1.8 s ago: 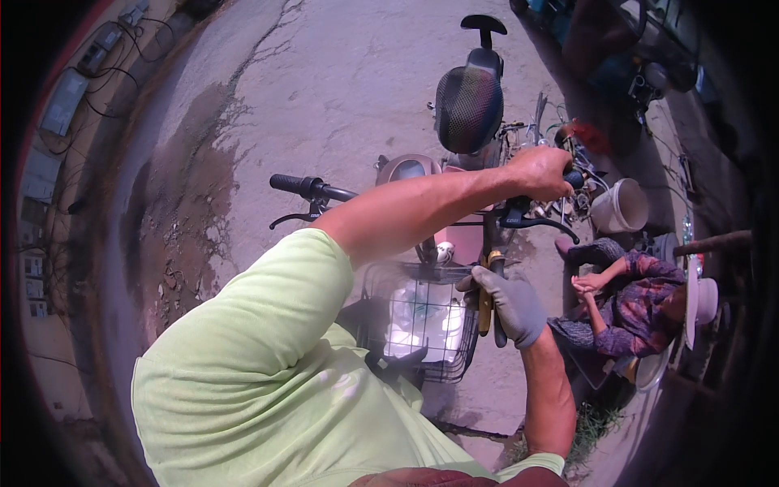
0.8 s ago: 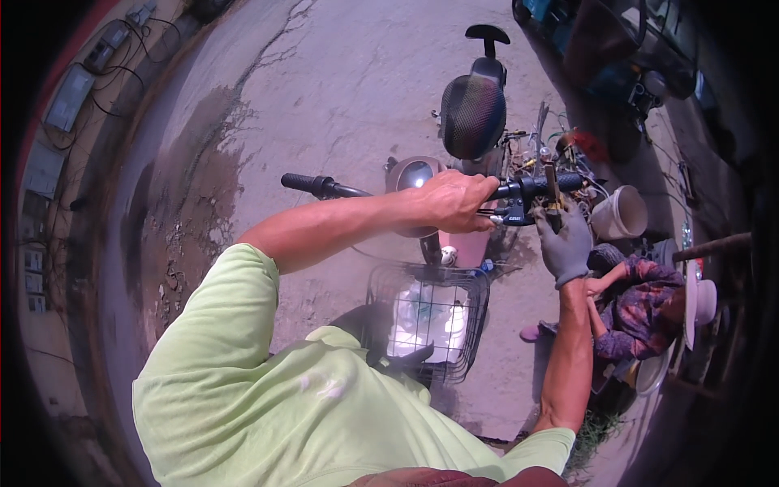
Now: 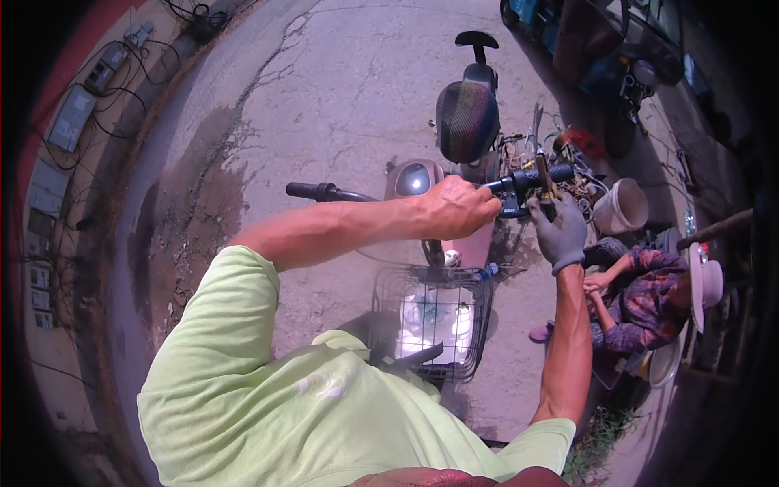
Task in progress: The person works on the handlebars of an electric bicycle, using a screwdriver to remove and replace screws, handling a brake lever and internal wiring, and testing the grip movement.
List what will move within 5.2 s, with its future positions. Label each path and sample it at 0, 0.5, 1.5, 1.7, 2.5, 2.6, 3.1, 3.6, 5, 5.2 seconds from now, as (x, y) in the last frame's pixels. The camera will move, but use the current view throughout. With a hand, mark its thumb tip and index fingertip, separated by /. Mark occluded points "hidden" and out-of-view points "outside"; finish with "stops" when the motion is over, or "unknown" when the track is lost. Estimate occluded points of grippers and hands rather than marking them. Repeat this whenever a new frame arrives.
yellow and black pliers: (547, 187) (545, 184) (548, 288) (465, 314) (477, 252) (480, 252) (482, 252) (484, 250) (494, 261) (488, 254)
left hand: (484, 215)/(482, 206) (486, 216)/(484, 203) (462, 217)/(463, 210) (459, 219)/(461, 212) stops
right hand: (532, 203)/(540, 202) (532, 197)/(540, 196) (526, 282)/(535, 270) (457, 323)/(456, 294) (459, 279)/(454, 255) (463, 276)/(456, 253) (464, 279)/(458, 253) (471, 276)/(466, 247) (479, 280)/(471, 272) (469, 275)/(464, 257)

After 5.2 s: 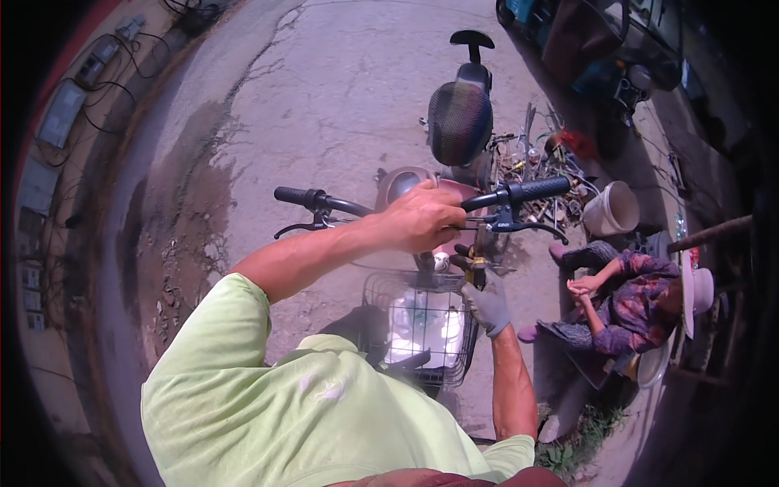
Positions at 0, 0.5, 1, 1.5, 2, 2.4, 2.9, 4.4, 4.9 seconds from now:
yellow and black pliers: (478, 263) (491, 272) (473, 254) (474, 266) (465, 267) (461, 264) (450, 320) (442, 324) (442, 324)
black brake cable: (460, 228) (461, 229) (458, 226) (469, 215) (471, 211) (471, 209) (462, 218) (434, 250) (434, 255)
left hand: (453, 235)/(457, 227) (449, 236)/(453, 229) (448, 234)/(453, 227) (453, 221)/(456, 218) (448, 216)/(460, 211) (448, 216)/(456, 211) (457, 221)/(458, 215) (386, 289)/(395, 271) (385, 275)/(392, 284)
right hand: (459, 284)/(454, 266) (476, 281)/(464, 287) (458, 266)/(453, 254) (451, 283)/(451, 280) (443, 274)/(445, 284) (439, 272)/(438, 278) (439, 335)/(448, 329) (490, 223)/(476, 222) (496, 228)/(483, 224)

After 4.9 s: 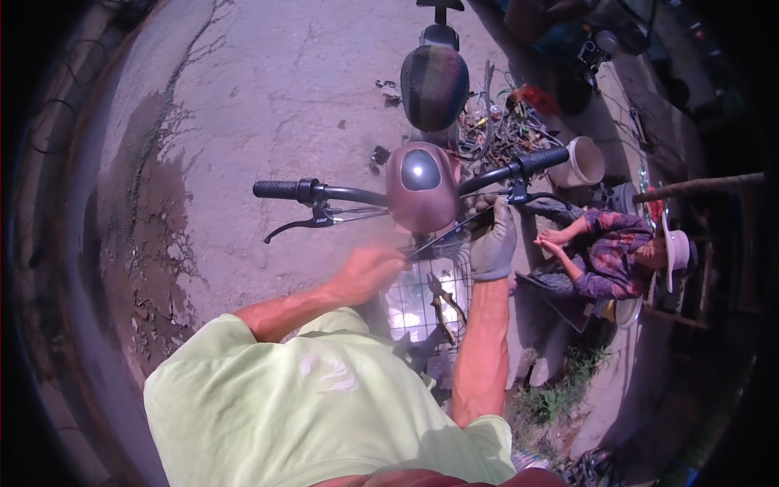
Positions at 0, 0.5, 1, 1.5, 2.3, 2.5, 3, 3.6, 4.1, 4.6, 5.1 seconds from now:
black brake cable: (446, 234) (449, 237) (471, 218) (458, 267) (431, 246) (426, 244) (418, 237) (416, 247) (422, 218) (430, 252) (422, 246)
left hand: (399, 261)/(404, 267) (403, 264)/(408, 274) (394, 253)/(394, 256) (400, 285)/(390, 290) (524, 166)/(532, 116) (544, 182)/(555, 136) (535, 164)/(534, 131) (548, 167)/(541, 132) (551, 168)/(544, 139) (550, 162)/(542, 136) (552, 162)/(541, 139)
right hand: (503, 201)/(489, 198) (510, 198)/(491, 195) (508, 190)/(491, 197) (498, 179)/(482, 182) (500, 185)/(488, 179) (492, 187)/(481, 182) (493, 179)/(480, 174) (490, 184)/(478, 178) (490, 184)/(480, 180) (497, 194)/(485, 181) (502, 191)/(486, 182)

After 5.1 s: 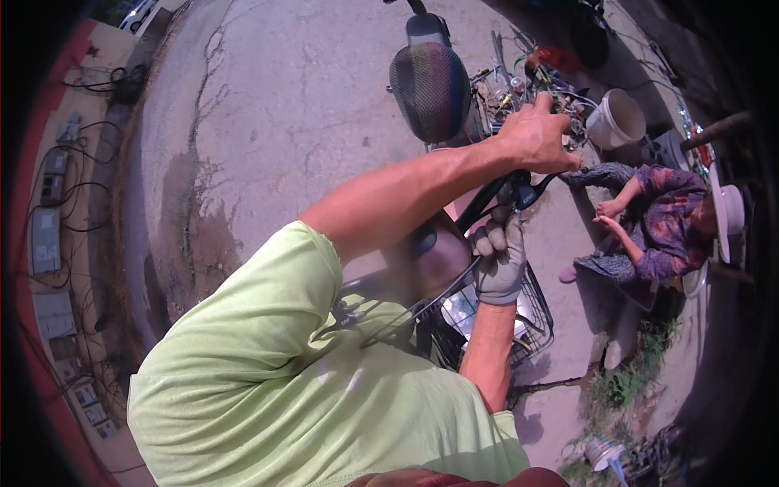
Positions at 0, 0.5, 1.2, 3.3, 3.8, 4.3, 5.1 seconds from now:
yellow and black pliers: (489, 315) (489, 315) (489, 315) (489, 315) (489, 315) (508, 313) (504, 254)
electric bicycle handlebar with pink console: (428, 253) (439, 251) (438, 252) (449, 251) (445, 258) (442, 253) (434, 247)
black brake cable: (443, 293) (441, 295) (443, 287) (493, 205) (480, 232) stops
left hand: (577, 164)/(560, 132) (578, 160)/(562, 128) (579, 161)/(564, 134) (575, 150)/(561, 129) (573, 148)/(561, 129) (573, 145)/(559, 124) (564, 137)/(547, 118)
right hand: (521, 220)/(497, 215) (514, 210)/(497, 209) (526, 209)/(504, 211) (512, 210)/(501, 209) (512, 285)/(524, 271) (510, 336)/(532, 316) (493, 287)/(505, 280)

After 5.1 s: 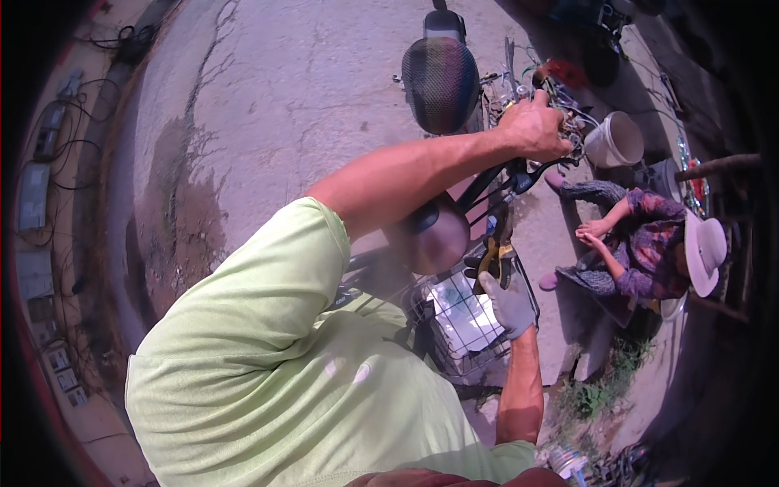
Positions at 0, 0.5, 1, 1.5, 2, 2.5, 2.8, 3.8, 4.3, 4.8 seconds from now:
yellow and black pliers: (494, 250) (505, 238) (503, 230) (520, 242) (505, 227) (511, 236) (492, 217) (489, 215) (522, 243) (488, 226)
electric bicycle handlebar with pink console: (427, 234) (425, 234) (424, 235) (425, 239) (421, 235) (425, 236) (412, 232) (408, 221) stops
right hand: (480, 281)/(491, 276) (495, 267)/(495, 249) (492, 258)/(490, 235) (511, 281)/(516, 274) (499, 258)/(493, 244) (503, 268)/(502, 247) (476, 245)/(475, 216) (474, 236)/(469, 211) (509, 272)/(515, 279) (468, 244)/(466, 220)

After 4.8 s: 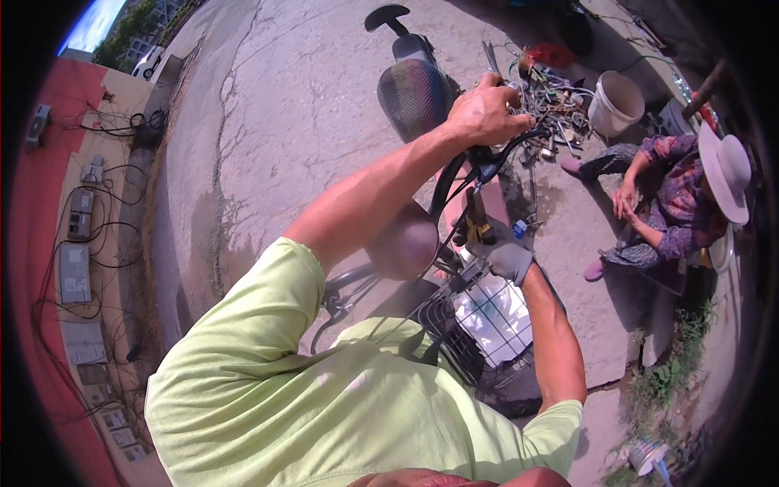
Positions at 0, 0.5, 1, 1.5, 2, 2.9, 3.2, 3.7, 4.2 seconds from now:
yellow and black pliers: (476, 222) (498, 235) (479, 236) (477, 208) (482, 206) (509, 293) (502, 304) (495, 300) hidden
electric bicycle handlebar with pink console: (402, 239) (405, 241) (406, 238) (408, 240) (410, 243) (420, 245) stops
black brake cable: (450, 236) (450, 236) (450, 236) (450, 236) (450, 236) (450, 236) (450, 236) (449, 238) (424, 256)
right hand: (466, 246)/(460, 223) (492, 266)/(512, 270) (469, 257)/(471, 249) (471, 232)/(464, 207) (479, 228)/(475, 201) (507, 310)/(512, 307) (506, 317)/(518, 295) (484, 201)/(477, 204) (475, 187)/(464, 194)

